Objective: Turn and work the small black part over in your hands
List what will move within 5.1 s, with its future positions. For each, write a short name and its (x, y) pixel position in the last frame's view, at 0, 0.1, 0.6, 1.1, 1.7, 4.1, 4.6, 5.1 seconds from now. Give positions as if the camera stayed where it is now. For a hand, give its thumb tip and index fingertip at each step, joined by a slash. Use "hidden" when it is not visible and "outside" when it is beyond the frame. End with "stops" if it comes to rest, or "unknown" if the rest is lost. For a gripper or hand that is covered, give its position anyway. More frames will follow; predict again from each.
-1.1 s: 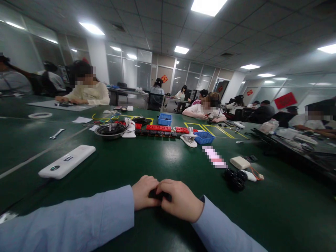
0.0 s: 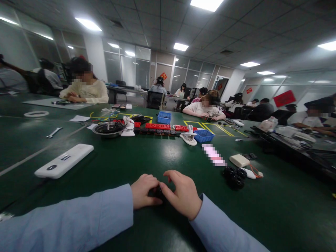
right hand: (163, 184)/(164, 178) (160, 185)/(163, 180) (158, 192)/(164, 188) (160, 195)/(160, 191) (166, 198)/(153, 199) unknown

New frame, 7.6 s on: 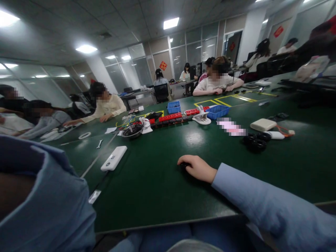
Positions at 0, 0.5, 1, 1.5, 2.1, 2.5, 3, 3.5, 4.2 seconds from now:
small black plastic wheel part: (184, 165) (183, 168) (185, 168) (180, 166) (179, 166) (179, 167) (178, 167) (180, 166) (181, 166)
right hand: (188, 168)/(176, 167) (187, 167)/(176, 166) (188, 167)/(176, 166) (190, 167)/(175, 159) (179, 167)/(181, 164) (185, 169)/(175, 167) (183, 166)/(176, 173) (187, 161)/(176, 159) (181, 168)/(181, 163)

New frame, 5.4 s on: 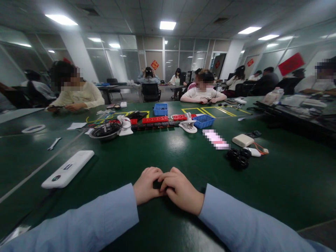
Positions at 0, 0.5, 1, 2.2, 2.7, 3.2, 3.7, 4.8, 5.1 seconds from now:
right hand: (170, 187)/(162, 195) (166, 185)/(162, 197) (166, 184)/(163, 197) (164, 187)/(163, 180) (168, 188)/(160, 186) (169, 187)/(164, 197) (168, 186)/(166, 199) (163, 187)/(165, 179) (163, 187)/(165, 179)

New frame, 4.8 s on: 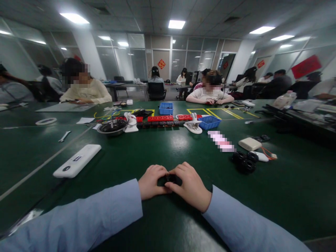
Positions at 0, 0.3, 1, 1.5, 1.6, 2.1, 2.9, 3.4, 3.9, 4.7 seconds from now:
left hand: (170, 191)/(170, 178) (171, 191)/(170, 177) (169, 190)/(169, 179) (171, 192)/(167, 183) (170, 192)/(166, 183) (169, 191)/(168, 181) stops
right hand: (167, 185)/(170, 177) (168, 184)/(169, 177) (173, 186)/(162, 179) (172, 183)/(167, 192) (170, 183)/(168, 193) (164, 185)/(169, 194) (168, 183)/(166, 193) (167, 184)/(169, 174) (169, 185)/(169, 178) (173, 186)/(162, 184)

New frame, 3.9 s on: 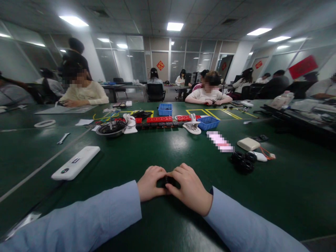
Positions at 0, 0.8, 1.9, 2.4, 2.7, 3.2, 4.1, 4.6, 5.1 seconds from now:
right hand: (168, 186)/(167, 179) (172, 187)/(160, 185) (170, 187)/(165, 200) (172, 184)/(165, 181) (169, 182)/(167, 175) (166, 185)/(168, 173) (172, 189)/(159, 184) (174, 186)/(161, 190) (169, 184)/(165, 197)

